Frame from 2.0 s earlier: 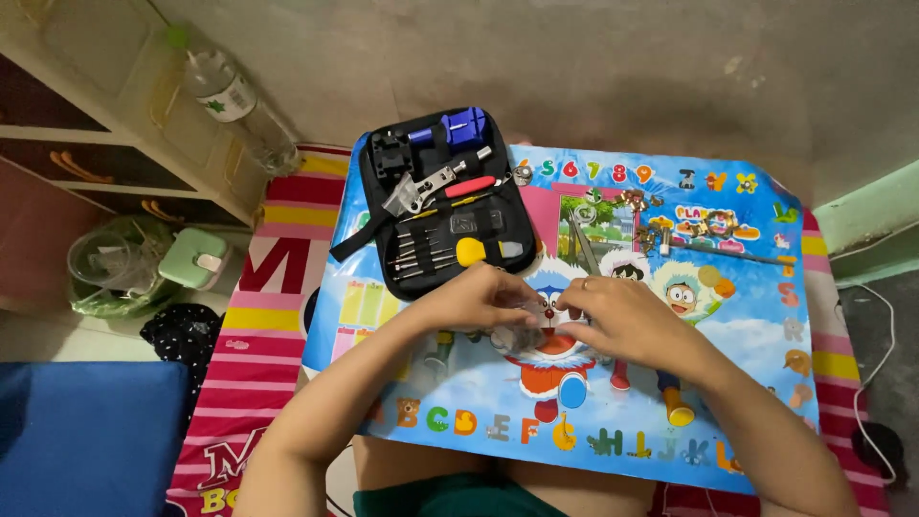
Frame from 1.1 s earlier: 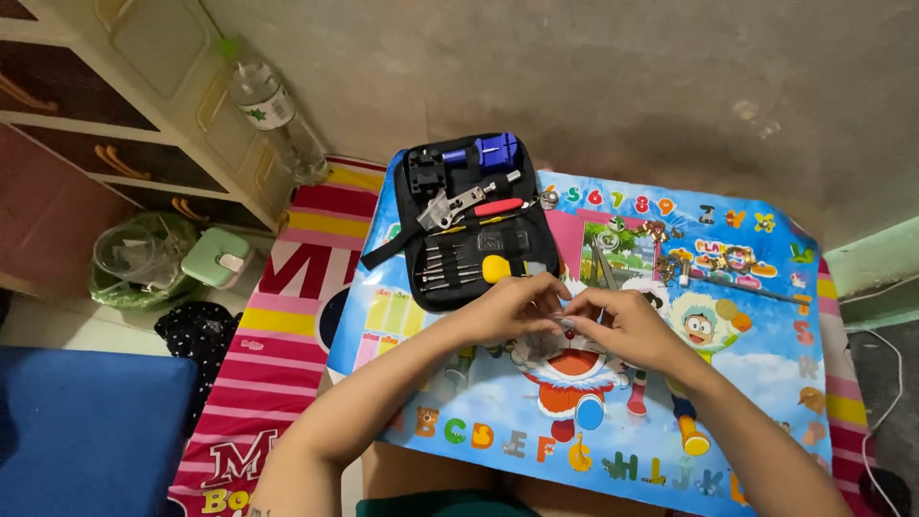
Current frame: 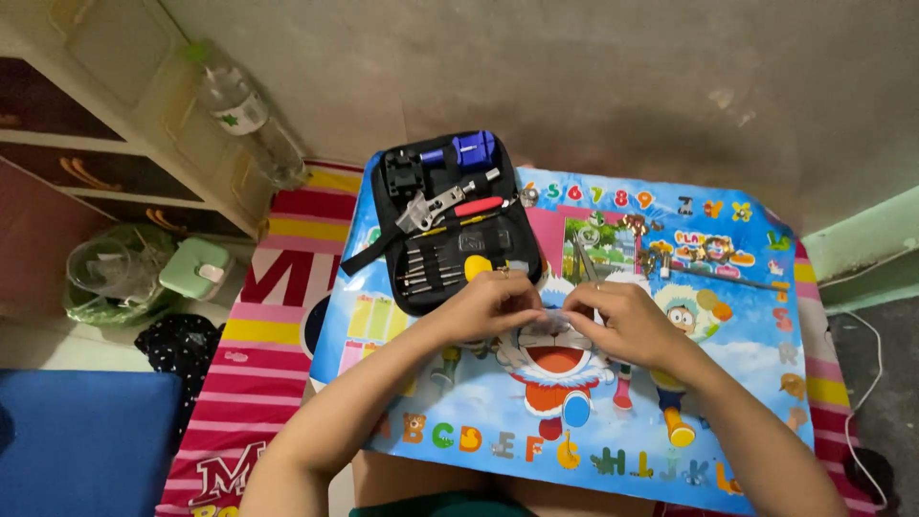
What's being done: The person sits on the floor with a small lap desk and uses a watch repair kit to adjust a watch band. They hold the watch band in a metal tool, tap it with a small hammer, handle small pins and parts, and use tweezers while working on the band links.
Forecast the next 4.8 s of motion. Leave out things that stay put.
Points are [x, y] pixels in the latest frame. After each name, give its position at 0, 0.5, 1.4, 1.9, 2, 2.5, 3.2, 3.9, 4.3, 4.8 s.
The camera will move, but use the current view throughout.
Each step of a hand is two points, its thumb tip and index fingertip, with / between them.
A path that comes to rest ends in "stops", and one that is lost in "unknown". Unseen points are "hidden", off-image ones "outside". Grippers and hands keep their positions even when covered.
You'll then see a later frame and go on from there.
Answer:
small clear bag of pins: [537, 327] [536, 327] [536, 332] [535, 322] [536, 304] [497, 232] [497, 238] stops
metal tweezers: [584, 260] [584, 260] [584, 260] [584, 260] [584, 260] [585, 264] [585, 270] [623, 339] [617, 334] [617, 334]
small watch hammer: [721, 279] [721, 279] [721, 279] [721, 279] [721, 279] [721, 279] [721, 279] [721, 279] [713, 262] [757, 248]
left hand: [539, 318]/[535, 314] [535, 322]/[527, 322] [539, 321]/[529, 317] [534, 320]/[525, 314] [533, 295]/[514, 305] [516, 263]/[516, 255] [517, 300]/[526, 277] [572, 337]/[564, 312] [571, 360]/[574, 326] [570, 358]/[572, 323]
right hand: [572, 313]/[566, 316] [570, 321]/[570, 325] [557, 323]/[553, 322] [563, 326]/[557, 321] [566, 316]/[563, 313] [549, 258]/[540, 247] [597, 294]/[607, 270] [659, 338]/[662, 326] [707, 282]/[717, 266] [763, 265]/[770, 262]

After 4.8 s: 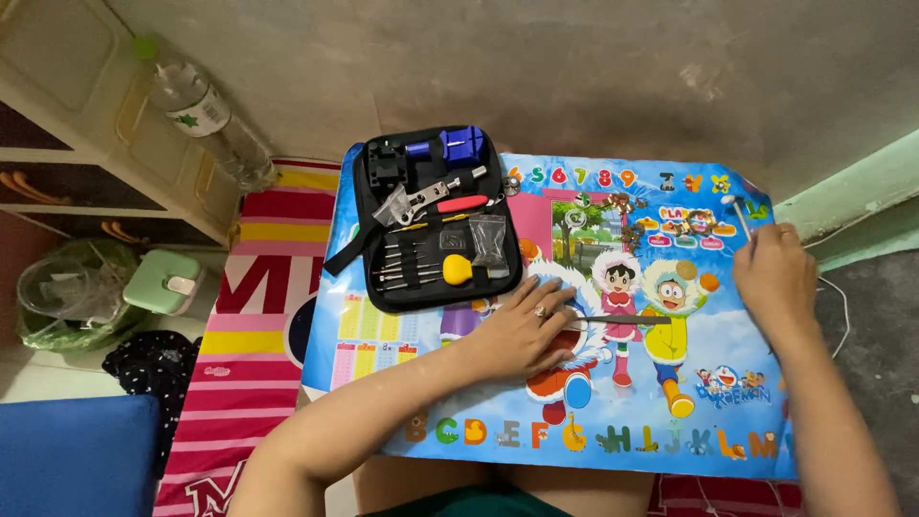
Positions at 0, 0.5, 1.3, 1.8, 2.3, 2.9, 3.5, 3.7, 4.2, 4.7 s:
metal tweezers: [626, 320] [626, 320] [626, 320] [626, 320] [626, 320] [618, 341] [611, 357] [652, 323] [681, 303] [681, 303]
small watch hammer: [748, 233] [751, 259] stops
gold metal watch: [599, 211] [599, 211] [568, 253] [579, 282] [589, 308] [587, 334] [586, 331] [586, 331] [572, 319] [581, 324]
left hand: [570, 353]/[570, 317] [569, 355]/[586, 307] [578, 382]/[593, 321] [594, 396]/[613, 352] [585, 387]/[608, 329] [577, 362]/[589, 298] [575, 358]/[578, 292] [578, 358]/[563, 291] [577, 357]/[551, 283] [577, 364]/[550, 284]
right hand: [750, 248]/[755, 244] [641, 237]/[661, 189] [583, 288]/[563, 232] [584, 310]/[551, 268] [599, 268]/[595, 213] [588, 355]/[572, 308] [614, 359]/[614, 347] [639, 342]/[634, 340] [586, 343]/[579, 337] [583, 315]/[581, 310]

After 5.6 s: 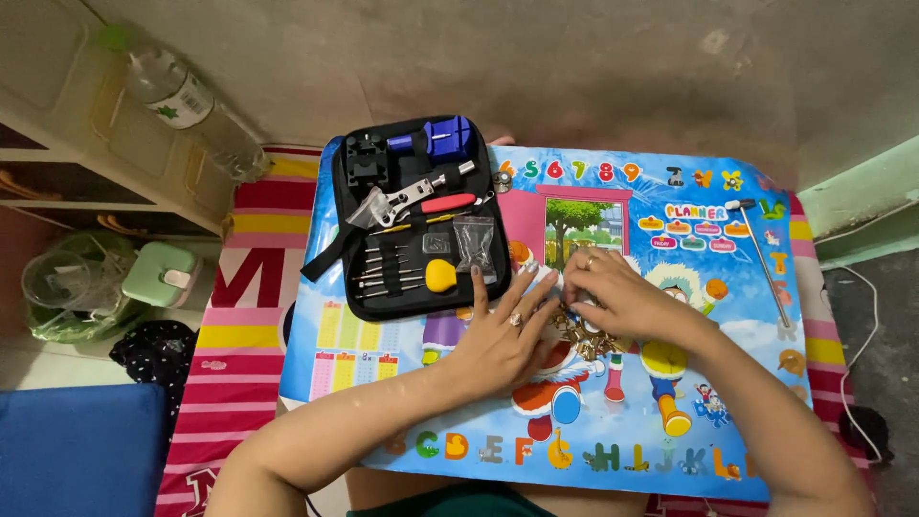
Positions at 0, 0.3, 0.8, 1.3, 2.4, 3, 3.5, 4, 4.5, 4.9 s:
gold metal watch: [583, 335] [579, 333] [573, 332] [574, 330] [537, 349] [577, 330] [577, 333] [584, 341] [587, 344] [618, 324]
left hand: [554, 336]/[555, 295] [539, 311]/[547, 294] [535, 309]/[546, 301] [535, 312]/[543, 300] [539, 352]/[559, 322] [532, 314]/[549, 298] [526, 306]/[538, 292] [537, 291]/[540, 286] [543, 299]/[532, 294] [535, 284]/[527, 279]
right hand: [574, 308]/[576, 308] [573, 302]/[569, 301] [567, 318]/[567, 314] [576, 308]/[573, 309] [550, 356]/[542, 340] [576, 292]/[574, 286] [568, 297]/[573, 295] [575, 291]/[574, 292] [574, 302]/[573, 301] [548, 393]/[539, 398]

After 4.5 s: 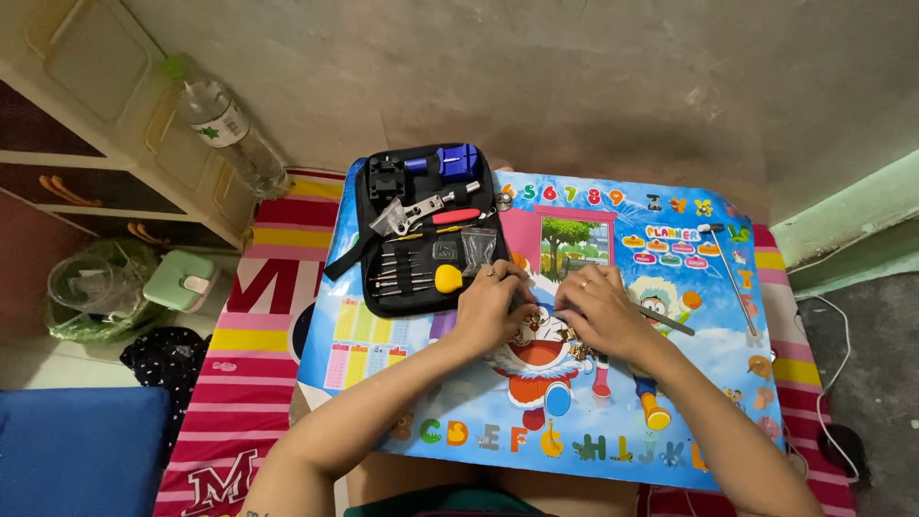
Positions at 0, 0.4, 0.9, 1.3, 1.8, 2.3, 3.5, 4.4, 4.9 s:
gold metal watch: [566, 336] [587, 309] [587, 309] [587, 309] [587, 309] [587, 309] [596, 319] [566, 313] [540, 302]
left hand: [531, 308]/[522, 303] [525, 293]/[517, 289] [519, 287]/[507, 273] [526, 323]/[531, 311] [529, 343]/[533, 332] [527, 342]/[532, 334] [544, 355]/[549, 351] [538, 356]/[541, 351] [527, 297]/[525, 298]
right hand: [560, 312]/[560, 311] [534, 391]/[526, 395] [539, 379]/[538, 378] [542, 339]/[534, 329] [546, 335]/[540, 333] [546, 333]/[539, 330] [570, 332]/[569, 327] [569, 313]/[568, 318] [575, 282]/[561, 278]

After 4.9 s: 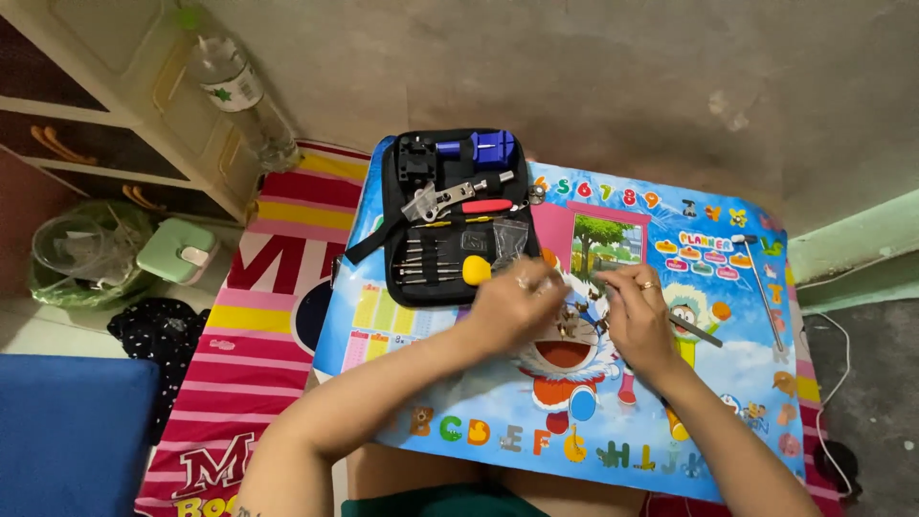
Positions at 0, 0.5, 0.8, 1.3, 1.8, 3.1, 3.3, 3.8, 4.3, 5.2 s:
small clear bag of pins: [510, 241] [564, 264] [600, 279] [597, 300] [598, 301] [599, 298] [595, 298] [599, 303] [580, 276] [502, 219]
gold metal watch: [597, 304] [627, 324] [632, 326] [631, 324] [632, 322] [632, 318] [635, 316] [650, 317] [639, 320] [623, 307]
left hand: [562, 295]/[559, 296] [552, 241]/[546, 233] [601, 277]/[602, 278] [605, 289]/[597, 287] [599, 295]/[601, 286] [602, 314]/[611, 263] [600, 310]/[601, 263] [601, 309]/[603, 270] [578, 261]/[589, 255] unknown
right hand: [611, 284]/[596, 279] [623, 297]/[605, 294] [639, 293]/[618, 293] [610, 307]/[601, 311] [611, 305]/[600, 307] [607, 304]/[610, 314] [621, 297]/[620, 307] [627, 301]/[616, 295] [620, 304]/[619, 304] [602, 297]/[594, 302]

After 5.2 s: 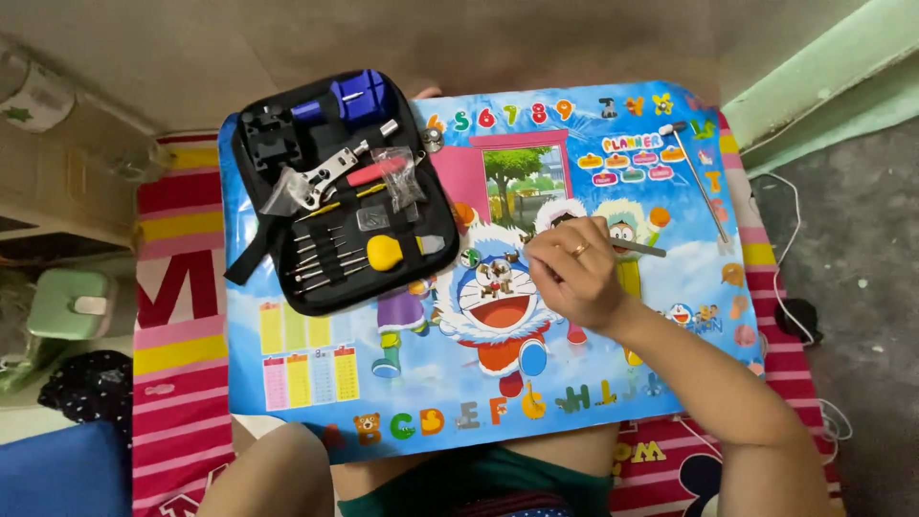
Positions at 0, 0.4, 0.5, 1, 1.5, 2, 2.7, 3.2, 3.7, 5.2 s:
gold metal watch: [543, 267] [515, 286] [512, 288] [515, 279] [525, 270] [523, 274] [512, 272] [530, 276] [568, 267] [568, 229]
right hand: [530, 246]/[523, 254] [509, 283]/[510, 276] [506, 291]/[507, 283] [509, 308]/[515, 299] [518, 293]/[525, 278] [528, 288]/[530, 279] [524, 306]/[518, 309] [540, 271]/[528, 270] [580, 247]/[571, 247] [583, 264]/[590, 268]

